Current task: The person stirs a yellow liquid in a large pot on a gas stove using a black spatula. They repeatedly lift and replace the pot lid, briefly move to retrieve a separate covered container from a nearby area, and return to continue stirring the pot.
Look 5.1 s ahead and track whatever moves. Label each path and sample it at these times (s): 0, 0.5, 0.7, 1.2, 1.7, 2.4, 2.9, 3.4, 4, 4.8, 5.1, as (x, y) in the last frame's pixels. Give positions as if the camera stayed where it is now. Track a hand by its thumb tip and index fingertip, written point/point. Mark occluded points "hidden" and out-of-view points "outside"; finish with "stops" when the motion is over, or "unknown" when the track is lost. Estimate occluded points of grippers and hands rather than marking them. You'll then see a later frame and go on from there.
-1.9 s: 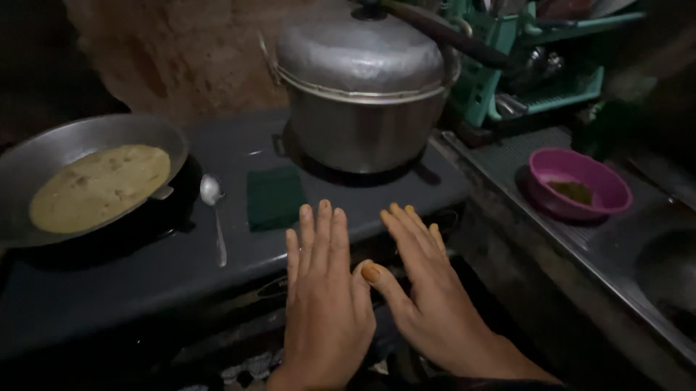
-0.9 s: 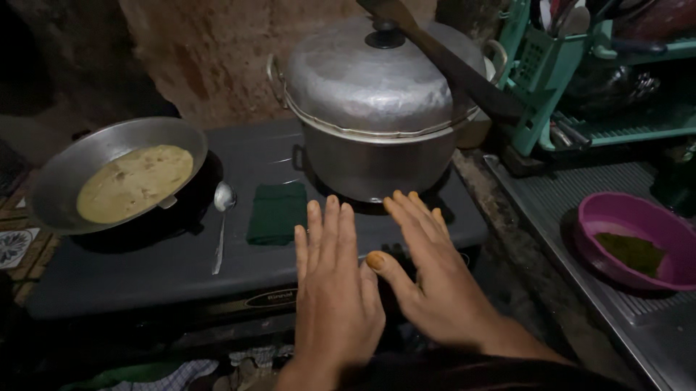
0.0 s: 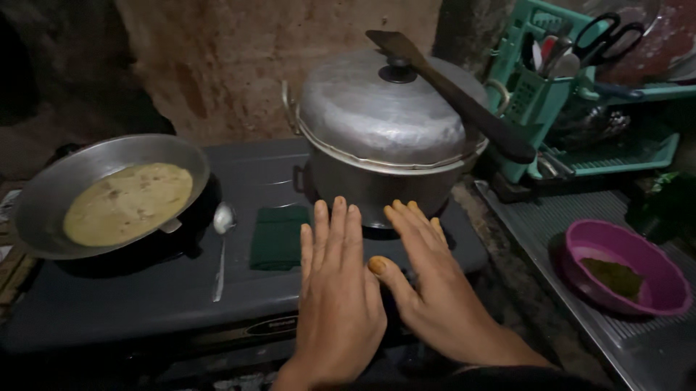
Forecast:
aluminum pot lid with black knob: (391, 105) (391, 105) (391, 105) (391, 105) (391, 105) (391, 105) (364, 135) (367, 144) (349, 51) (176, 218) (184, 234)
long black spatula: (450, 93) (450, 93) (450, 93) (450, 93) (450, 93) (450, 93) (412, 106) (455, 79) (676, 24) (511, 200) (420, 236)
left hand: (364, 264)/(347, 208) (359, 264)/(342, 210) (360, 264)/(341, 210) (360, 260)/(344, 206) (365, 263)/(370, 239) (353, 144)/(362, 117) (379, 98)/(374, 82) (372, 107)/(376, 95) outside (143, 224)/(142, 210) (152, 235)/(152, 222)
right hand: (378, 263)/(392, 209) (373, 262)/(387, 207) (374, 264)/(389, 208) (374, 257)/(389, 203) (373, 252)/(385, 208) (455, 134)/(481, 75) (452, 157)/(455, 121) (510, 148)/(497, 120) outside (639, 121)/(592, 118) (488, 149)/(480, 160)

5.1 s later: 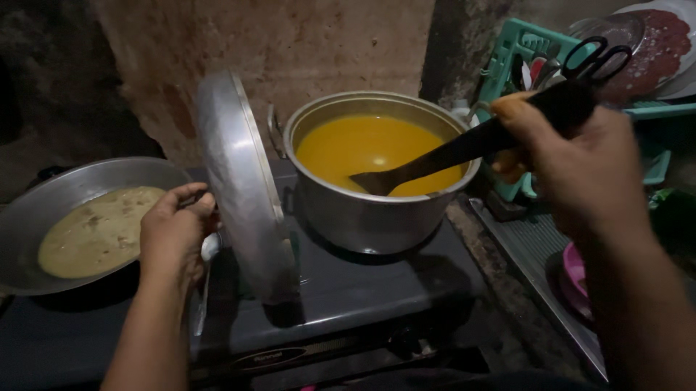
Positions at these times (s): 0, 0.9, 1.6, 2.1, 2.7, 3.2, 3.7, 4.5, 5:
long black spatula: (468, 147) (410, 159) (474, 154) (470, 165) (420, 171) (401, 170) (441, 155) (479, 160) (418, 175)
left hand: (210, 195)/(208, 185) (209, 197)/(207, 186) (216, 198)/(214, 189) (218, 194)/(216, 184) (222, 195)/(218, 186) (223, 203)/(221, 193) (217, 204)/(215, 195) (211, 205)/(207, 192) (205, 207)/(209, 197)
right hand: (513, 108)/(504, 120) (424, 150)/(427, 139) (492, 154)/(493, 143) (487, 152)/(487, 148) (433, 158)/(430, 150) (414, 161)/(415, 153) (454, 154)/(456, 144) (497, 135)/(496, 140) (434, 164)/(434, 156)

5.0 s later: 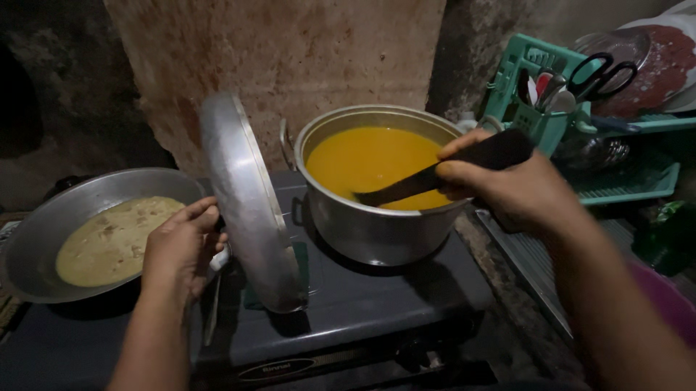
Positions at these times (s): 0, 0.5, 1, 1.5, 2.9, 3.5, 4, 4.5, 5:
long black spatula: (430, 179) (412, 170) (478, 153) (499, 153) (475, 151) (472, 165) (415, 167) (423, 159) (467, 165)
right hand: (445, 168)/(444, 160) (424, 171)/(430, 158) (492, 149)/(492, 141) (511, 129)/(513, 129) (487, 148)/(490, 142) (490, 143)/(494, 146) (429, 159)/(430, 148) (433, 160)/(438, 146) (464, 157)/(472, 146)

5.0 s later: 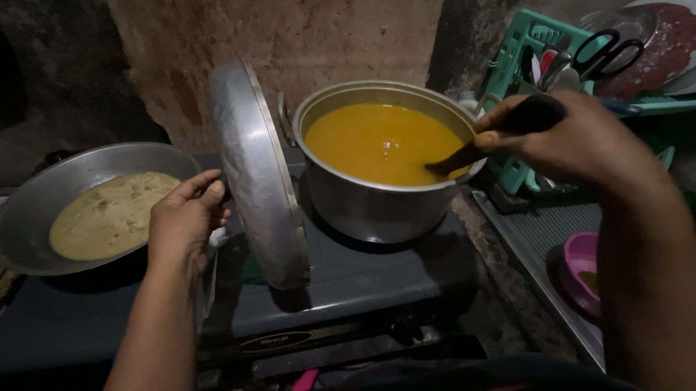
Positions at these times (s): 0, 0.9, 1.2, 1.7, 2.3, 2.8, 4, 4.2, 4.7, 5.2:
aluminum pot lid with black knob: (257, 174) (264, 174) (268, 178) (273, 170) (260, 174) (245, 171) (253, 177) (252, 176) (246, 176) (241, 173)
long black spatula: (478, 150) (421, 146) (435, 141) (496, 141) (434, 158) (397, 148) (450, 145) (426, 151) (367, 146) (424, 132)
left hand: (221, 184)/(221, 174) (231, 183)/(231, 174) (230, 188)/(230, 178) (233, 184)/(232, 172) (217, 184)/(213, 171) (205, 182)/(203, 170) (209, 186)/(205, 174) (208, 188)/(203, 177) (201, 187)/(197, 175) (198, 188)/(194, 175)
right hand: (476, 141)/(484, 131) (433, 142)/(436, 129) (445, 140)/(451, 128) (506, 126)/(511, 122) (446, 144)/(445, 137) (410, 141)/(417, 131) (459, 127)/(465, 128) (428, 130)/(428, 133) (378, 138)/(381, 128) (427, 131)/(434, 119)

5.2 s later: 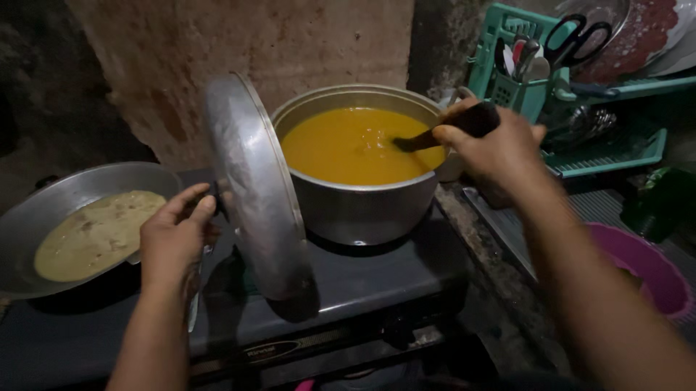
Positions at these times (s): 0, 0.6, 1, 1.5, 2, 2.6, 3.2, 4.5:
aluminum pot lid with black knob: (254, 185) (262, 186) (261, 188) (263, 190) (267, 189) (308, 185) (332, 175) (321, 176)
long black spatula: (435, 137) (464, 140) (415, 151) (378, 152) (444, 143) (481, 152) (424, 153) (499, 131)
left hand: (213, 201)/(208, 188) (221, 203)/(216, 190) (218, 205)/(213, 192) (222, 207)/(217, 195) (227, 206)/(220, 193) (268, 200)/(263, 187) (291, 188)/(287, 175) (282, 188)/(276, 174)
right hand: (438, 136)/(444, 124) (468, 120)/(469, 113) (425, 133)/(425, 127) (385, 150)/(394, 136) (443, 143)/(446, 133) (490, 137)/(493, 134) (433, 143)/(438, 137) (518, 109)/(526, 111)

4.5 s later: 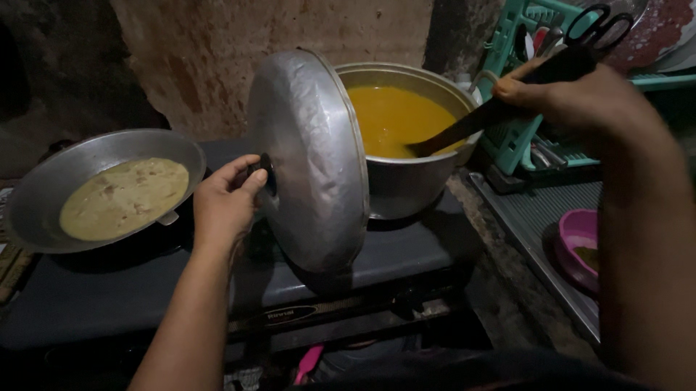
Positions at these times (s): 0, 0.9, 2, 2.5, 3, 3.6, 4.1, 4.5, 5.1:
aluminum pot lid with black knob: (307, 161) (239, 189) (303, 85) (267, 86) (287, 145) (286, 156) (257, 142) stops
long black spatula: (487, 114) (399, 149) (467, 129) (460, 130) (459, 141) (455, 144) (443, 137) (440, 130) (401, 120)
left hand: (266, 174)/(258, 159) (210, 199)/(210, 185) (213, 62)/(212, 42) (205, 85)/(203, 65) (245, 130)/(246, 116) (248, 146)/(245, 132) (251, 152)/(248, 142) (320, 263)/(288, 232) (307, 277)/(286, 232)
right hand: (507, 91)/(513, 94) (405, 158)/(402, 134) (475, 137)/(474, 118) (470, 143)/(467, 124) (457, 154)/(454, 135) (455, 156)/(453, 138) (455, 145)/(454, 130) (451, 122)/(453, 108) (420, 123)/(418, 108)

